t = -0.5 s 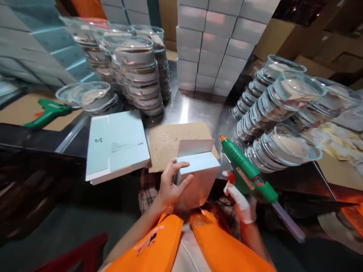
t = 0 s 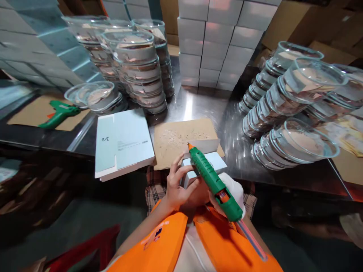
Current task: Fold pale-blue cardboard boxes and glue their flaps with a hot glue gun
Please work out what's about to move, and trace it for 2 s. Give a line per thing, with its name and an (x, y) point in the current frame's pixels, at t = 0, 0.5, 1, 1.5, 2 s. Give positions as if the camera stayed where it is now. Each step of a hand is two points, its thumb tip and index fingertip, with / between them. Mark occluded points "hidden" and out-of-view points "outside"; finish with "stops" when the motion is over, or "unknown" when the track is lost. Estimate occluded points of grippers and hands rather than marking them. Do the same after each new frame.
green hot glue gun: (214, 184) (243, 167) (236, 155) (234, 159) (232, 154)
pale-blue cardboard box: (201, 172) (194, 176) (191, 175) (198, 177) (199, 189)
left hand: (197, 178)/(194, 169) (186, 177)/(182, 169) (181, 176)/(178, 168) (187, 177)/(184, 169) (183, 173)/(179, 159)
right hand: (208, 187)/(212, 188) (229, 175)/(230, 173) (235, 158)/(232, 168) (235, 159)/(238, 164) (225, 185)/(211, 167)

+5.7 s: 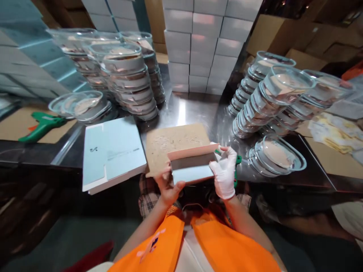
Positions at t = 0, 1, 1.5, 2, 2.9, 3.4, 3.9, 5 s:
green hot glue gun: (237, 160) (247, 153) (218, 178) (220, 170) (222, 156) stops
pale-blue cardboard box: (193, 166) (190, 177) (200, 177) (196, 176) (202, 182) (196, 184) (194, 163) (216, 112)
pale-blue cardboard box: (113, 153) (113, 153) (113, 153) (113, 153) (113, 153) (113, 153) (113, 153) (92, 147)
left hand: (182, 184)/(180, 169) (178, 175)/(173, 168) (199, 176)/(195, 168) (191, 177)/(186, 170) (189, 175)/(184, 167) (189, 175)/(187, 173) (164, 141)/(169, 140) (74, 148)/(52, 146)
right hand: (210, 159)/(217, 145) (227, 168)/(230, 172) (211, 185)/(213, 182) unknown

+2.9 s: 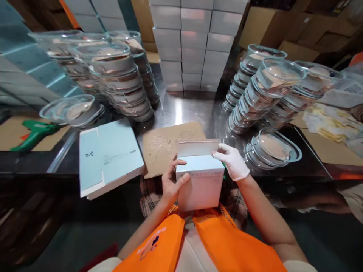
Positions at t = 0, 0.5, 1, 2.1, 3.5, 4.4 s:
pale-blue cardboard box: (200, 178) (194, 181) (192, 161) (211, 108) stops
pale-blue cardboard box: (110, 156) (110, 156) (110, 156) (87, 151) (181, 191) (190, 179)
left hand: (187, 172)/(182, 165) (186, 172)/(185, 171) (159, 140)/(165, 139) (67, 153)/(43, 151) (162, 210)/(156, 180) (173, 190)/(172, 170)
right hand: (210, 150)/(208, 149) (205, 171)/(201, 166) (204, 186)/(202, 178) (211, 134)/(210, 123) (201, 191)/(194, 177) (205, 171)/(208, 157)

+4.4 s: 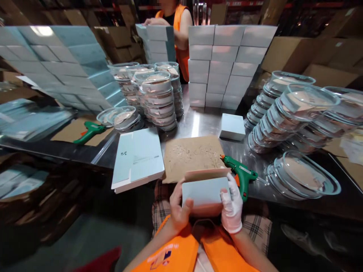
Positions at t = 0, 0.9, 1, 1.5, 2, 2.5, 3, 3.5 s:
green hot glue gun: (240, 171) (238, 171) (243, 169) (228, 196) (233, 184) (239, 169) (242, 196) (242, 196)
pale-blue cardboard box: (205, 193) (189, 192) (194, 193) (205, 188) (199, 186) (195, 188) (207, 195) (200, 199)
left hand: (190, 202)/(189, 182) (183, 187)/(180, 181) (190, 183)/(187, 178) (203, 184)/(201, 179) (198, 185)/(195, 179) (187, 183)/(184, 176) (197, 184)/(188, 167) (190, 182)/(191, 180)
right hand: (222, 188)/(225, 174) (237, 177)/(242, 184) (240, 176)/(243, 181) (215, 204)/(220, 206) (223, 197)/(225, 200) (239, 171)/(236, 181) (225, 169)/(219, 162) (212, 191)/(203, 180)

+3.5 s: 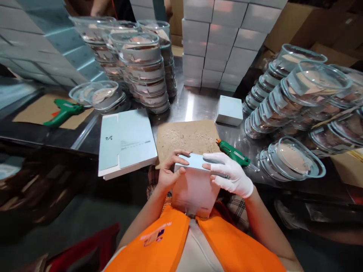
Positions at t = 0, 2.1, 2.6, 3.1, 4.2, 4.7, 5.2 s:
green hot glue gun: (233, 153) (233, 153) (233, 153) (233, 153) (266, 156) (227, 183) (246, 170)
pale-blue cardboard box: (196, 185) (224, 159) (220, 164) (209, 166) (198, 175) (211, 176) (207, 177)
glass dish with cardboard insert: (297, 159) (322, 190) (214, 167) hidden hidden hidden hidden
left hand: (186, 169)/(187, 166) (220, 180)/(210, 142) (195, 187)/(194, 154) (189, 179)/(190, 167) (188, 169)/(182, 161) (209, 174)/(206, 166) (202, 174)/(196, 167)
right hand: (209, 178)/(200, 167) outside/(346, 181) (272, 160)/(255, 140) (229, 166)/(230, 156) (244, 169)/(241, 173) (216, 192)/(220, 191) (235, 182)/(235, 186)

